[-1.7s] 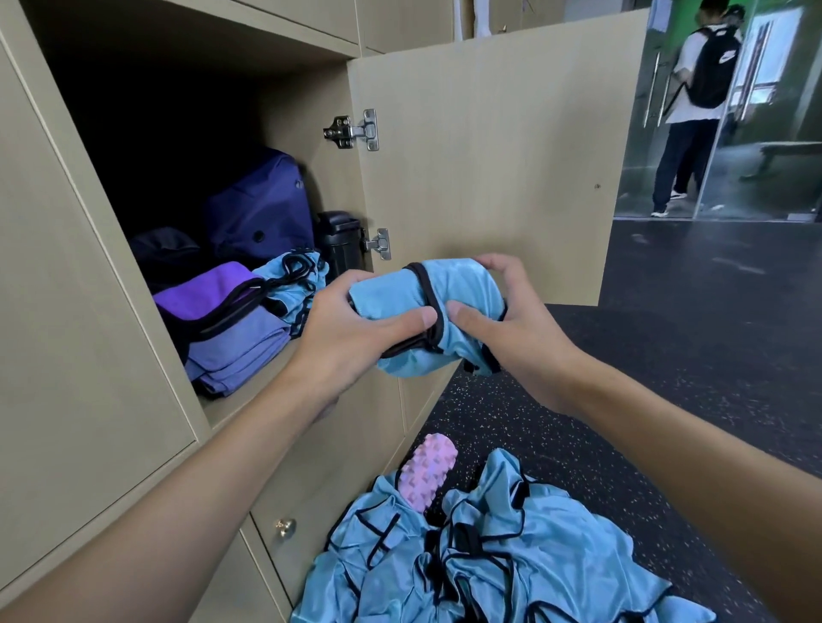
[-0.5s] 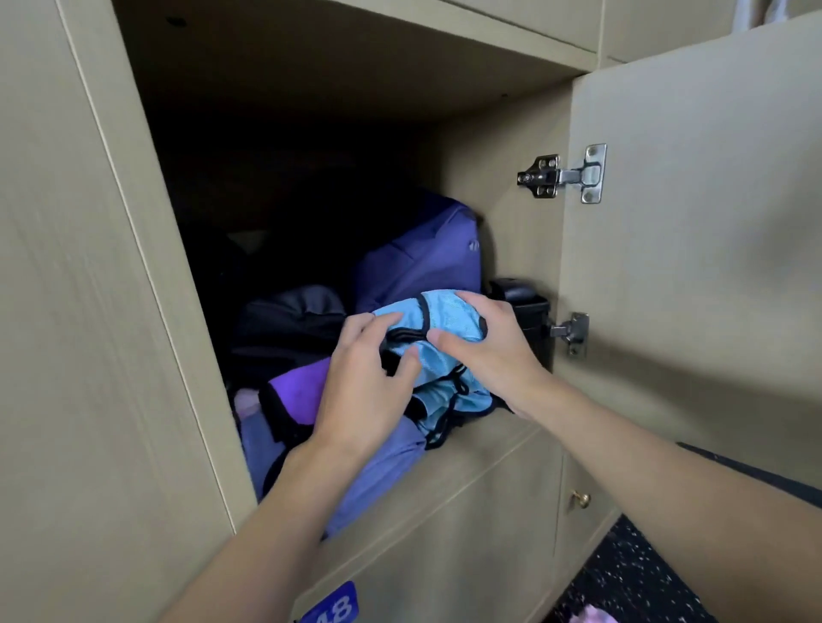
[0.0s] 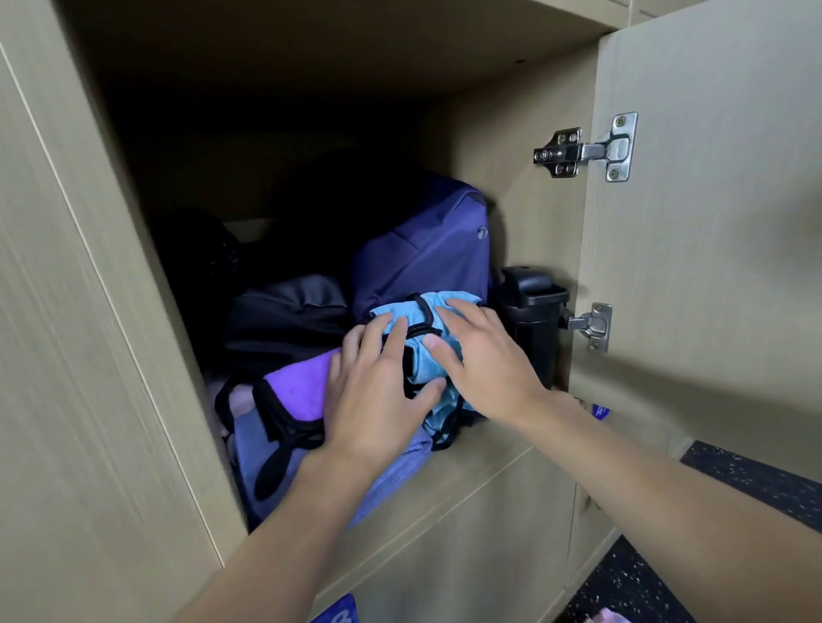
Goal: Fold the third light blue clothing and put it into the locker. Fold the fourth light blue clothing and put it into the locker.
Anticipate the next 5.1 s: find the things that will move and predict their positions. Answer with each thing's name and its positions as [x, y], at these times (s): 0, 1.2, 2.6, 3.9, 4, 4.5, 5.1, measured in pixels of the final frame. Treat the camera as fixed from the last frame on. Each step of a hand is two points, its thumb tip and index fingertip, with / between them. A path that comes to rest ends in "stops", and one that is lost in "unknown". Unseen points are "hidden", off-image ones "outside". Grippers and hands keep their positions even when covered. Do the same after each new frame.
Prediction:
light blue vest with black trim: [424, 334] [424, 352] hidden [420, 409] stops
left hand: [440, 371]/[400, 309] [431, 372]/[406, 327] outside outside outside outside outside
right hand: [427, 335]/[439, 301] [451, 375]/[468, 313] outside outside outside outside outside

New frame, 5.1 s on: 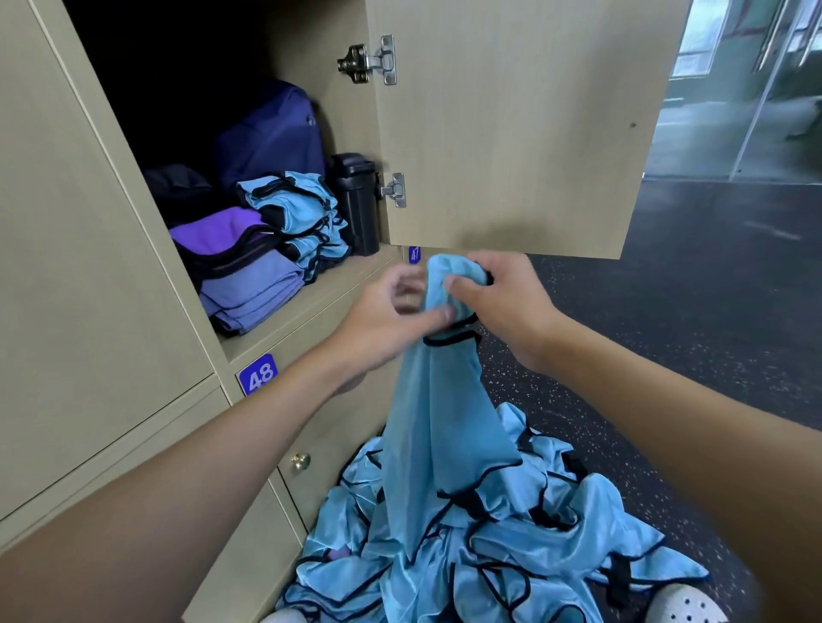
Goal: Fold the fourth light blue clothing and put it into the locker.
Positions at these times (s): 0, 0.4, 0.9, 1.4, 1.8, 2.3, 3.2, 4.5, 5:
light blue vest with black trim: [439, 417] [453, 389] [437, 386] [479, 422] [432, 388] [472, 436] [472, 434] [477, 434] [479, 431]
left hand: [447, 312]/[435, 285] [428, 305]/[431, 307] [406, 231]/[400, 224] [445, 287]/[443, 292] [411, 248]/[419, 248] [465, 336]/[459, 319] [461, 303]/[454, 280] [470, 296]/[467, 265] [480, 302]/[477, 248]
right hand: [451, 284]/[454, 299] [492, 286]/[507, 257] [459, 301]/[478, 322] [474, 258]/[488, 260] [464, 335]/[487, 346] [463, 282]/[464, 297] [484, 248]/[481, 249] [487, 256]/[481, 268] [490, 242]/[487, 248]

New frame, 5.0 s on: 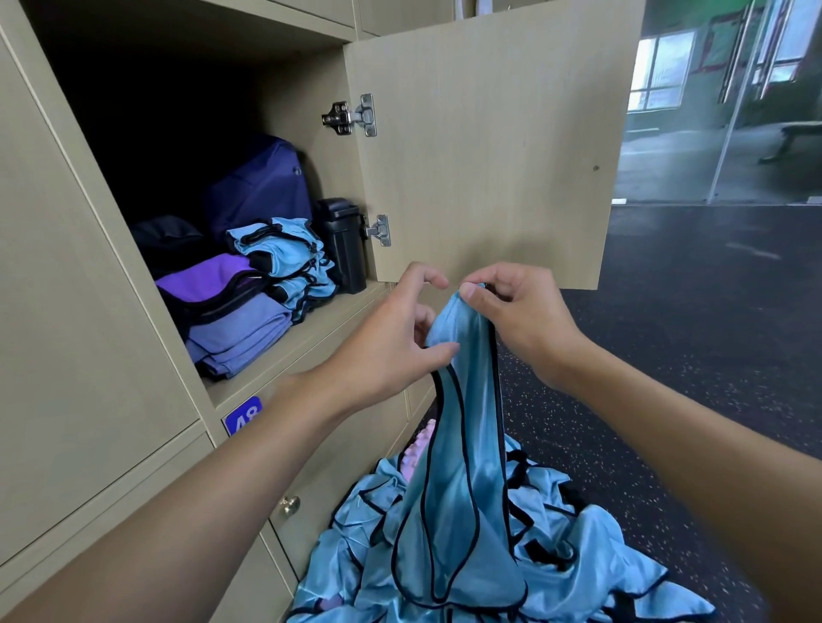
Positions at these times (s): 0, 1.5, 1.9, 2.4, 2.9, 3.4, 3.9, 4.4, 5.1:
light blue vest with black trim: [462, 469] [450, 573] [450, 573] [447, 588] [443, 535] [449, 434] [413, 469] [406, 465] [430, 474]
left hand: [455, 343]/[448, 292] [408, 387]/[411, 398] [404, 468]/[407, 471] [399, 506]/[409, 506] [418, 432]/[420, 436] [422, 302]/[409, 313] [428, 291]/[412, 312] [369, 250]/[346, 280] [399, 356]/[394, 363]
right hand: [462, 285]/[459, 291] [431, 416]/[432, 400] [442, 473]/[446, 480] [422, 514]/[424, 505] [416, 447]/[424, 450] [447, 300]/[443, 328] [419, 295]/[424, 327] [406, 348]/[413, 360] [441, 364]/[429, 377]

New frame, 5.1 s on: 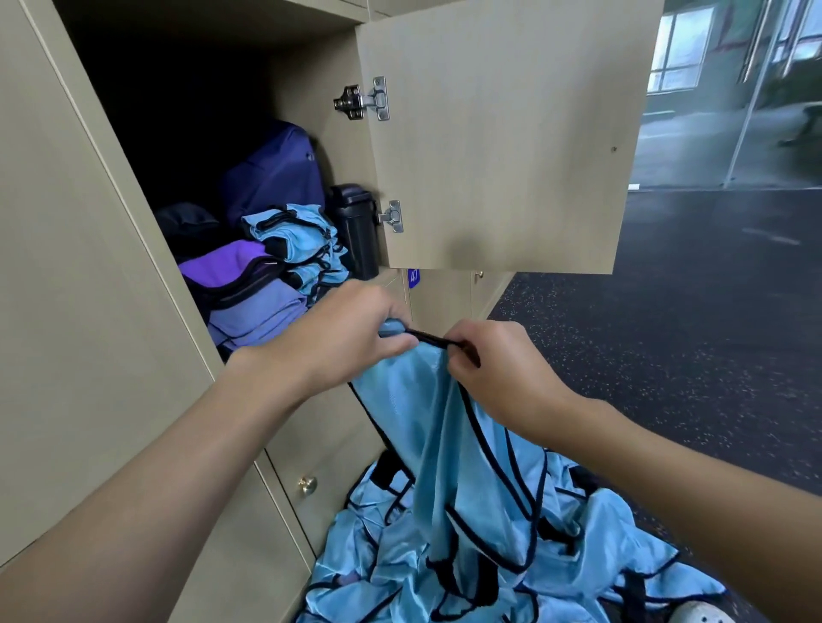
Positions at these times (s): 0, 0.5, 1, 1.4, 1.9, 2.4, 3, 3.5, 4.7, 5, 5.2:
light blue vest with black trim: [452, 450] [406, 439] [451, 464] [437, 458] [448, 460] [448, 454] [435, 453] [459, 451] [458, 449] [473, 447] [463, 438]
left hand: [417, 338]/[413, 345] [375, 296]/[365, 293] [423, 348]/[422, 352] [453, 365]/[462, 321] [442, 349]/[444, 303] [466, 336]/[461, 336] [440, 301]/[435, 287] [464, 332]/[446, 291] [453, 299]/[450, 293] [454, 314]/[441, 309] [433, 276]/[421, 294]
right hand: [459, 345]/[447, 358] [460, 360]/[466, 373] [442, 361]/[438, 359] [457, 357]/[478, 366] [483, 315]/[479, 334] [492, 291]/[487, 296] [464, 327]/[455, 327] [491, 293]/[480, 299] [486, 307]/[476, 301] [506, 268]/[527, 307] [508, 264]/[508, 302]

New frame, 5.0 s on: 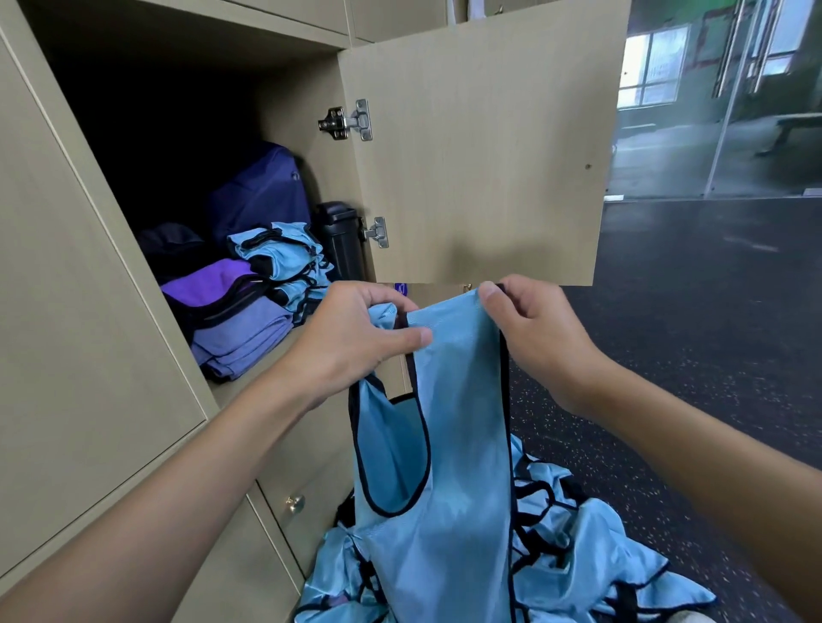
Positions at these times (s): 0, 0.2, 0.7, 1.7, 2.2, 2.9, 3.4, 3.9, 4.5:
light blue vest with black trim: [447, 462] [437, 455] [424, 473] [435, 462] [447, 452] [462, 375] [448, 387] [461, 380] [452, 385]
left hand: [432, 330]/[420, 326] [410, 294]/[400, 311] [431, 305]/[438, 308] [405, 287]/[400, 292] [430, 299]/[419, 300] [395, 249]/[433, 240] [402, 260]/[422, 258] [422, 274]/[411, 271] [432, 290]/[409, 270]
right hand: [482, 285]/[503, 323] [483, 281]/[483, 318] [437, 328]/[413, 336] [472, 292]/[467, 315] [435, 321]/[427, 335] [457, 216]/[444, 229] [444, 241]/[440, 267] [449, 214]/[439, 235] [434, 244]/[453, 262]

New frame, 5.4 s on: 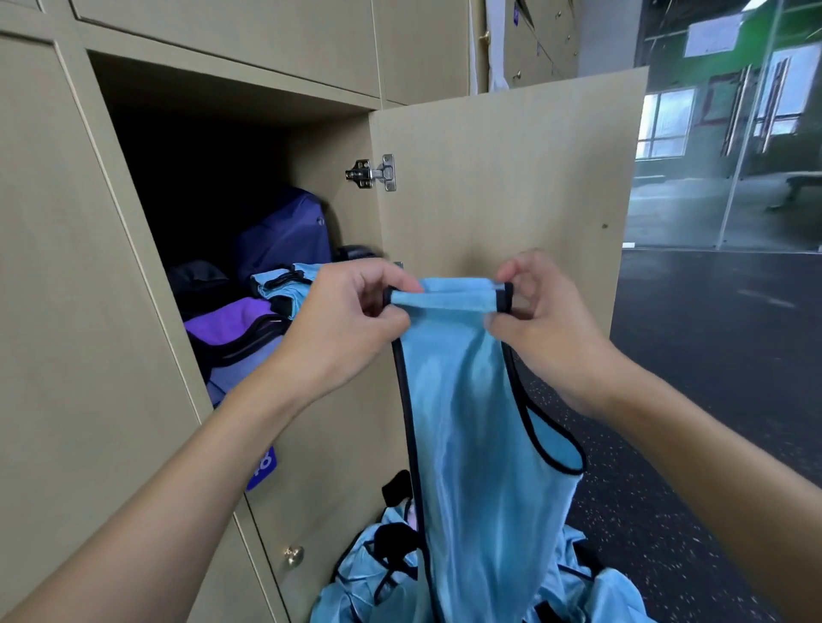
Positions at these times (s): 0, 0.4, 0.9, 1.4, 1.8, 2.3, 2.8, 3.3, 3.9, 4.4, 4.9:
light blue vest with black trim: [482, 450] [487, 444] [493, 442] [475, 493] [481, 494] [447, 484] [492, 506] [438, 509] [458, 517] [461, 508] [459, 490]
left hand: [396, 315]/[424, 305] [444, 332]/[411, 273] [471, 405]/[409, 309] [450, 399]/[385, 305] [416, 372]/[372, 296] [387, 345]/[349, 289] [459, 446]/[416, 336] [393, 370]/[397, 345] [430, 396]/[408, 345] [429, 399]/[399, 327] [410, 414]/[405, 366]
right hand: [489, 318]/[488, 288] [475, 284]/[471, 303] [471, 314]/[517, 232] [462, 367]/[491, 268] [476, 376]/[507, 286] [457, 408]/[494, 319] [460, 362]/[498, 290] [465, 390]/[494, 303] [437, 407]/[444, 354] [465, 403]/[501, 309] [490, 373]/[486, 353]

